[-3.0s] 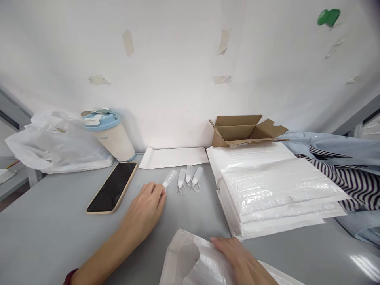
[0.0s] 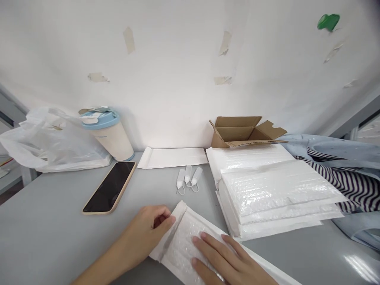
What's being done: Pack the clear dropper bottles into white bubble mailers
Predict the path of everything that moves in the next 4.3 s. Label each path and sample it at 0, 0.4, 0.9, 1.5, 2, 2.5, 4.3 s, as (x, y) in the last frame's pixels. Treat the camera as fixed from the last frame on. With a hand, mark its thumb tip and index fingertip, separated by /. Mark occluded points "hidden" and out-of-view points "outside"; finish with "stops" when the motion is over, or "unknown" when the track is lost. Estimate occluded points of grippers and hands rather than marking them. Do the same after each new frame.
white bubble mailer: (199, 249) (206, 250) (200, 263) (260, 168) (264, 155) stops
white bubble mailer: (174, 158) (174, 158) (174, 158) (174, 158) (174, 158) (178, 156) (220, 253)
left hand: (178, 214)/(167, 232) (169, 240)/(185, 250) (175, 224)/(178, 239) (228, 162)/(219, 171) (219, 147)/(218, 156) (169, 167)/(170, 160) (170, 242)/(167, 239)

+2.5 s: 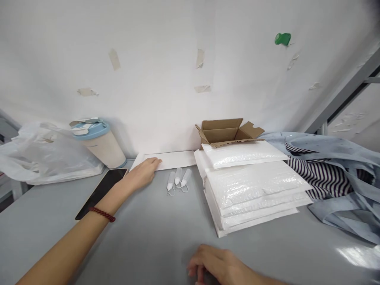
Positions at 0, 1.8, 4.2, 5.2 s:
white bubble mailer: (167, 160) (201, 243) (204, 252) (199, 246)
clear dropper bottle: (178, 176) (178, 176) (164, 179) (168, 238)
left hand: (160, 171)/(161, 164) (157, 239)/(156, 237) (157, 186)/(159, 189) (163, 210)/(157, 234)
right hand: outside/(186, 279) (191, 274)/(186, 236) (202, 276)/(196, 226) unknown

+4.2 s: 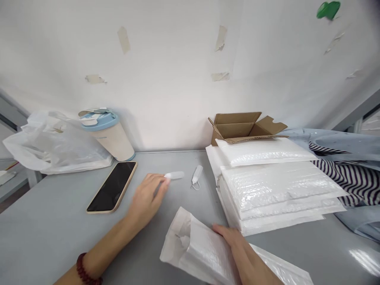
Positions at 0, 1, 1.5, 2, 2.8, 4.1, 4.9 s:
white bubble mailer: (223, 257) (221, 254) (219, 252) (221, 254) (222, 258) (235, 261) (238, 263)
clear dropper bottle: (175, 175) (182, 238) hidden hidden hidden hidden hidden
left hand: (168, 182)/(169, 185) (176, 209)/(169, 232) (181, 218)/(177, 245) (191, 195)/(197, 184) (179, 235)/(163, 252) (183, 272)/(191, 267) (187, 254)/(193, 259)

